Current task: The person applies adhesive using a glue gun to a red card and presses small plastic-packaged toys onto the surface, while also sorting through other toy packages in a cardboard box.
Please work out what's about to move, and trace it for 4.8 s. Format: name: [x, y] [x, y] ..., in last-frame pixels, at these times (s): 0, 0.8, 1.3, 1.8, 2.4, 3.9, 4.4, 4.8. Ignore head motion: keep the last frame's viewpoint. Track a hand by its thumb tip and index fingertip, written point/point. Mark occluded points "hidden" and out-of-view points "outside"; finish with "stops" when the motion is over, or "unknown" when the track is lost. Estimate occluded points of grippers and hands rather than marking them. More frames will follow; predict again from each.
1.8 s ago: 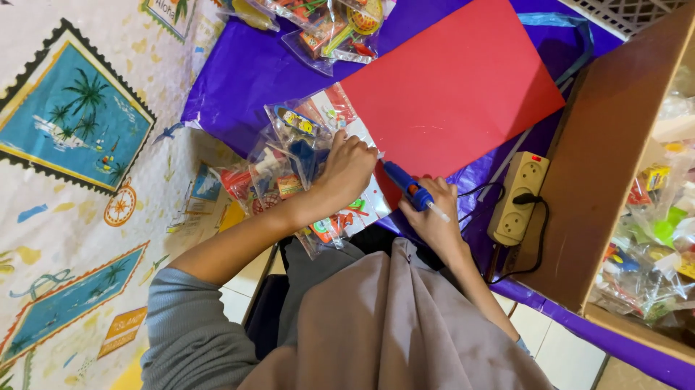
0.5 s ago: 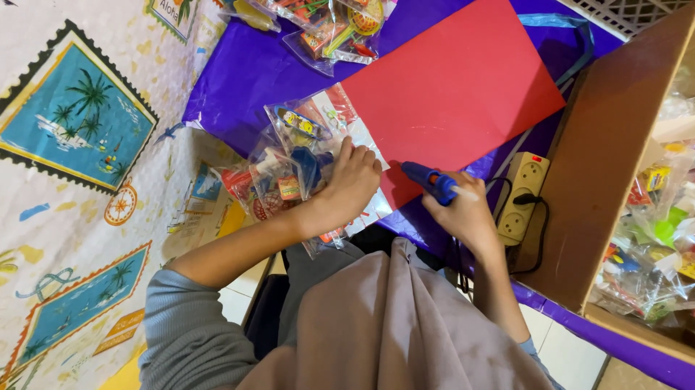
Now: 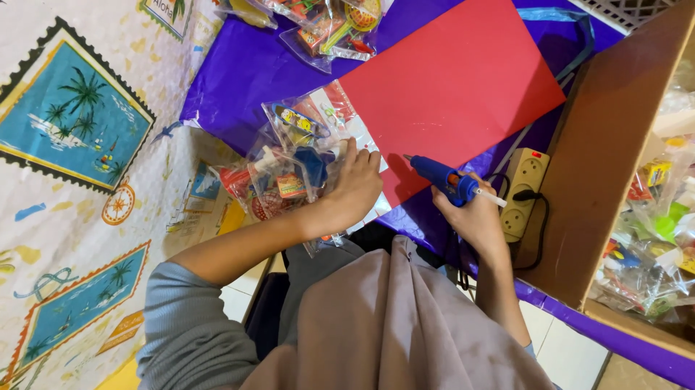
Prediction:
blue hot glue gun: [445, 179] [429, 193] [415, 191] [415, 190] [441, 192] [466, 162] stops
left hand: [363, 180]/[371, 174] [368, 186]/[376, 161] [366, 182]/[376, 155] [367, 184]/[378, 162] [370, 178]/[377, 168] [376, 165]/[369, 149] stops
right hand: [429, 192]/[442, 183] [419, 205]/[431, 201] [408, 205]/[421, 200] [409, 208]/[423, 202] [429, 209]/[440, 196] [382, 189]/[379, 165] [381, 188]/[378, 164] [376, 181]/[376, 151]

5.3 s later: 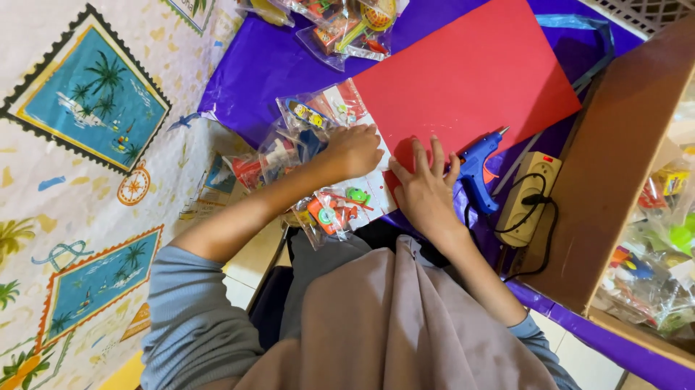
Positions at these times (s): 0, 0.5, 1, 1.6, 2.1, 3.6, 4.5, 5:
left hand: [383, 148]/[379, 142] [379, 145]/[371, 140] [360, 150]/[370, 140] [376, 161]/[374, 147] [368, 165]/[368, 155] [367, 154]/[368, 152] [585, 178]/[580, 172] [634, 241]/[626, 213]
right hand: [403, 191]/[394, 165] [385, 183]/[381, 155] [396, 193]/[390, 165] [392, 188]/[386, 161] [402, 196]/[393, 171] [390, 196]/[385, 170] [503, 237]/[505, 210] [642, 268]/[622, 250]

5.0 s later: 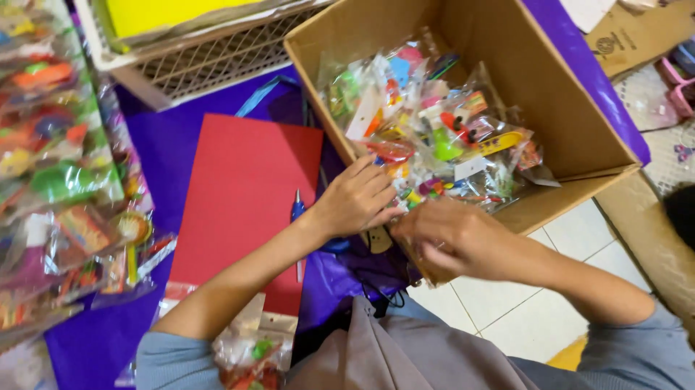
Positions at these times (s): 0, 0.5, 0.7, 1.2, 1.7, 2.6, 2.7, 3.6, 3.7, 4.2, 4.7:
blue hot glue gun: [301, 219] [301, 219] [301, 219] [301, 219] [301, 219] [301, 219] [301, 219] [301, 219] [306, 231] [303, 281] [298, 288]
clear toy packet with white header and red toy: hidden hidden hidden [439, 234] [436, 227] [296, 290] [278, 295] [233, 354] [233, 358] [300, 367] [302, 343]
left hand: [405, 210]/[389, 191] [388, 208]/[379, 205] [386, 207]/[377, 204] [386, 206]/[376, 203] [426, 223]/[419, 163] [274, 296]/[234, 272] [257, 306]/[224, 296] [207, 342]/[200, 327] [207, 345]/[201, 328] [285, 343]/[272, 317] [292, 327]/[268, 313]
right hand: [411, 241]/[396, 236] [450, 185]/[442, 137] [443, 206]/[435, 176] [430, 243]/[435, 225] [448, 230]/[433, 222] [318, 290]/[329, 213] [300, 291]/[306, 223] [328, 248]/[321, 225] [327, 249]/[319, 230] [306, 293]/[298, 287] [301, 303]/[304, 291]

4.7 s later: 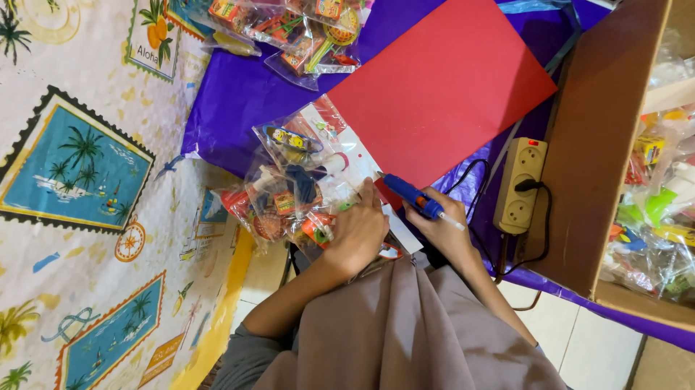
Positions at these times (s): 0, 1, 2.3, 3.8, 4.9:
blue hot glue gun: [415, 197] [407, 195] [410, 198] [404, 189] [401, 188]
clear toy packet with white header and red toy: [380, 238] [378, 239] [379, 238] [346, 217] [341, 205]
left hand: [387, 220]/[372, 193] [387, 224]/[370, 198] [388, 218]/[371, 197] [375, 200]/[375, 186] [372, 194]/[373, 191]
right hand: [405, 209]/[415, 204] [398, 205]/[412, 199] [400, 208]/[415, 202] [394, 203]/[402, 198] [395, 201]/[401, 194]

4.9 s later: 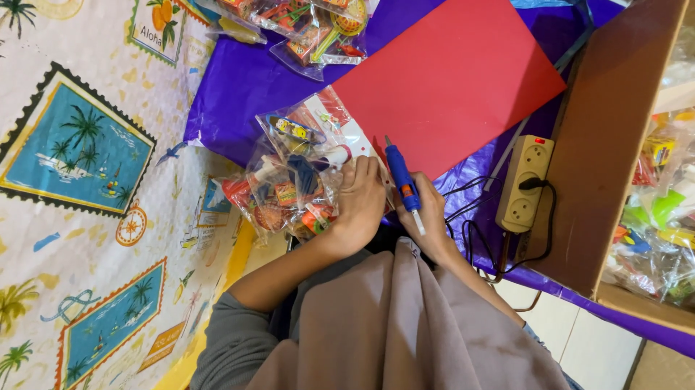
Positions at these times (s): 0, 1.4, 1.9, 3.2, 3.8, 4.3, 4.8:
blue hot glue gun: [403, 179] [402, 174] [403, 173] [434, 177] [428, 207] [415, 202] [416, 201]
left hand: [373, 185]/[374, 182] [373, 182]/[379, 170] [373, 183]/[376, 170] [393, 201]/[380, 181] [396, 171]/[381, 180] stops
right hand: [396, 192]/[403, 185] [395, 190]/[403, 182] [394, 191]/[403, 182] [419, 186]/[423, 185] [413, 215]/[425, 217] [404, 212]/[416, 210] [407, 214]/[422, 211]

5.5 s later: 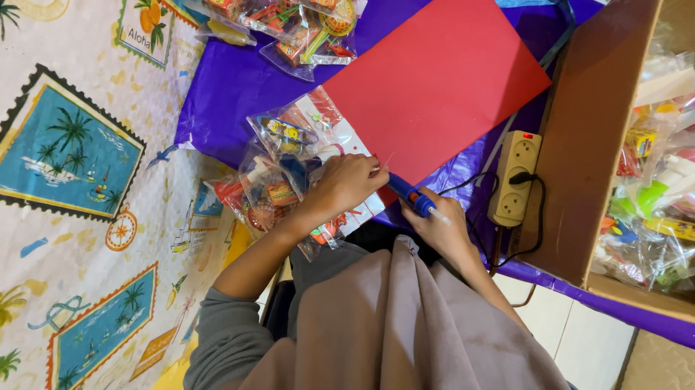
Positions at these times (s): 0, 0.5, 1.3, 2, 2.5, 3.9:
blue hot glue gun: [412, 196] [410, 198] [407, 196] [445, 199] [444, 198] [422, 210]
left hand: [391, 167]/[375, 174] [390, 168]/[375, 174] [388, 170]/[374, 174] [387, 204]/[375, 169] [386, 210]/[377, 169] [387, 173]/[377, 175]
right hand: [401, 209]/[416, 206] [402, 212]/[416, 208] [402, 213]/[414, 206] [430, 217]/[443, 211] [431, 211]/[443, 211] [412, 218]/[424, 214]

